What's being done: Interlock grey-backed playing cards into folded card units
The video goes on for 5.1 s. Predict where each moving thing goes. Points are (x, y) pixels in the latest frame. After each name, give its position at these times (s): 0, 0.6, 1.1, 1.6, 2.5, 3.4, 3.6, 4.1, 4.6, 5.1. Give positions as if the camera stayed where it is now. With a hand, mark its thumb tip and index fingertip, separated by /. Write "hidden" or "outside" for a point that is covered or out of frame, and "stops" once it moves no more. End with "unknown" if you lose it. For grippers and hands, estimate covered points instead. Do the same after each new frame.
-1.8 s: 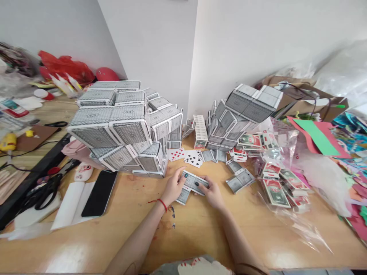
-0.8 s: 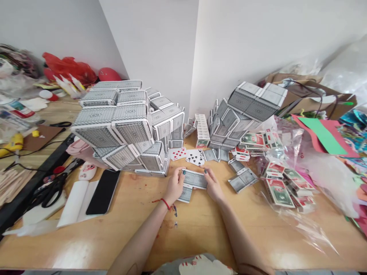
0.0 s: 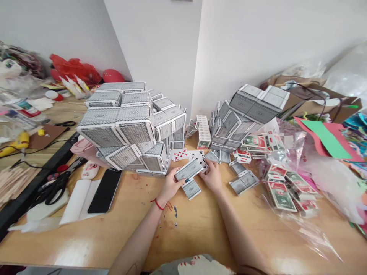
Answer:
folded grey-backed card unit: (190, 176) (186, 170) stops
spades playing card: (201, 161) (211, 175) (211, 181) (208, 182) (208, 183) (208, 181) (208, 180) (208, 181) (210, 179) (210, 177)
left hand: (186, 180)/(183, 168) (182, 172)/(180, 168) (182, 172)/(180, 167) (181, 172)/(179, 167) (186, 179)/(184, 172) stops
right hand: (201, 172)/(204, 160) (217, 177)/(215, 174) (217, 182)/(215, 177) (213, 183)/(210, 179) (211, 181)/(207, 177) (210, 178)/(207, 175) (210, 178)/(207, 175) (211, 177)/(208, 175) (213, 177)/(211, 177) (214, 175)/(213, 176)

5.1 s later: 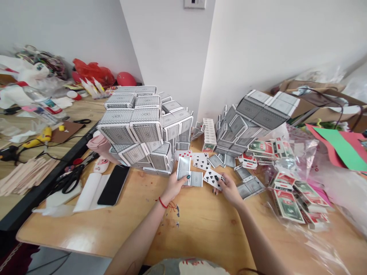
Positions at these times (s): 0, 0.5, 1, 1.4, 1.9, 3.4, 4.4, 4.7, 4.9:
spades playing card: (213, 180) (210, 183) stops
left hand: (190, 177)/(188, 170) (188, 177)/(187, 170) (189, 179)/(188, 172) (189, 176)/(188, 170) (190, 180)/(189, 172) (190, 182)/(189, 176) (197, 183)/(194, 177) stops
right hand: (218, 177)/(216, 179) (212, 182)/(212, 184) (211, 184)/(211, 187) (210, 183)/(212, 186) (210, 184)/(212, 187) (213, 184)/(214, 186) (207, 183)/(210, 187) (206, 184)/(209, 189) (206, 186)/(209, 190)

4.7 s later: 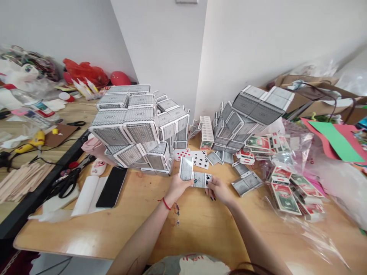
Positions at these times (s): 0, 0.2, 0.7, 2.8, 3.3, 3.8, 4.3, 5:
right hand: (205, 182)/(207, 186) (204, 184)/(208, 188) (205, 186)/(206, 187) (202, 180)/(202, 182) (201, 179)/(200, 175) (207, 174)/(199, 171) (204, 172)/(199, 177) (204, 175)/(199, 181)

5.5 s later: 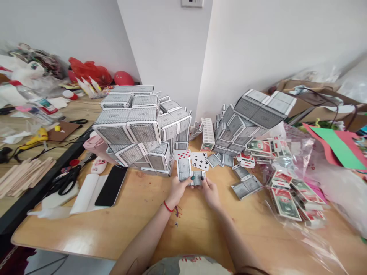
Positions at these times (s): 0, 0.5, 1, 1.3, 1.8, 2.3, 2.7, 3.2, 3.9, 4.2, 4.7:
folded grey-backed card unit: (190, 173) (189, 175) (190, 173) (189, 172) (194, 169) (194, 168) (194, 168) (198, 173) (196, 175) (198, 177) (194, 179)
spades playing card: (200, 160) (200, 160) (204, 165) (212, 175) (206, 190) (203, 190) (199, 189) (198, 192) stops
left hand: (193, 179)/(192, 174) (188, 180)/(183, 166) (186, 175)/(186, 169) (187, 174)/(186, 167) (191, 172)/(191, 166) (192, 172)/(192, 166) (192, 171)/(192, 166) (195, 175)/(197, 170) (181, 156)/(189, 161) (184, 159)/(191, 165) (178, 161)/(188, 165)
right hand: (203, 179)/(197, 180) (204, 173)/(201, 162) (202, 177)/(206, 167) (209, 180)/(215, 180) (208, 191)/(205, 193) (203, 191)/(202, 195) (200, 189)/(199, 193) (199, 189)/(201, 194) (197, 190)/(197, 195) (198, 190)/(198, 196) (195, 194)/(195, 197)

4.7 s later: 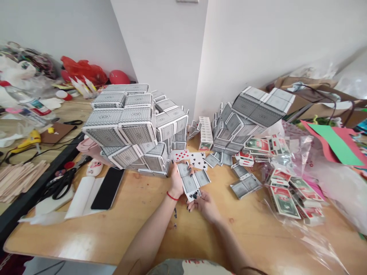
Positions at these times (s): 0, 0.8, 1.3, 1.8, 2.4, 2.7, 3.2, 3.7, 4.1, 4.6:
folded grey-backed card unit: (193, 180) (196, 181) (199, 171) (199, 172) (201, 171) (190, 169) (190, 186) (188, 182) stops
spades playing card: (199, 160) (199, 160) (199, 160) (199, 160) (199, 160) (199, 160) (198, 162) (200, 163) (207, 171) (211, 179)
left hand: (176, 162)/(187, 166) (178, 164)/(189, 168) (202, 188)/(201, 182) (197, 186)/(197, 189) (197, 184)/(198, 187) (187, 182)/(191, 182) (182, 182)/(184, 181) (182, 177)/(183, 176) stops
right hand: (194, 196)/(194, 198) (195, 189)/(191, 202) (201, 179)/(197, 194) (200, 179)/(202, 198) (202, 179)/(206, 198) (201, 180)/(198, 177) (203, 170)/(203, 160) (204, 171)/(204, 164) (208, 171)/(206, 172) (213, 180)/(211, 180)

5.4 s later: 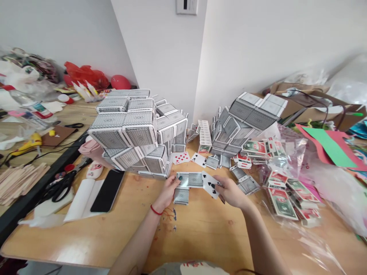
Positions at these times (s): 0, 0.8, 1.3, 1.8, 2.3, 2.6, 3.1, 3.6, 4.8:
folded grey-backed card unit: (187, 184) (186, 187) (186, 188) (187, 188) (189, 188) (190, 189) (189, 188) (196, 180) (193, 181)
left hand: (183, 181)/(182, 178) (188, 183)/(186, 179) (189, 184)/(187, 181) (191, 183)/(188, 179) (194, 184)/(190, 180) (194, 186)/(192, 182) (193, 184)/(190, 180) (194, 189)/(198, 179) (192, 184)/(185, 174)
right hand: (215, 187)/(212, 189) (214, 179)/(211, 183) (214, 181)/(210, 184) (209, 180)/(209, 185) (207, 181)/(208, 187) (205, 183)/(207, 186) (202, 183)/(206, 185) (212, 179)/(209, 175) (209, 182)/(211, 190)

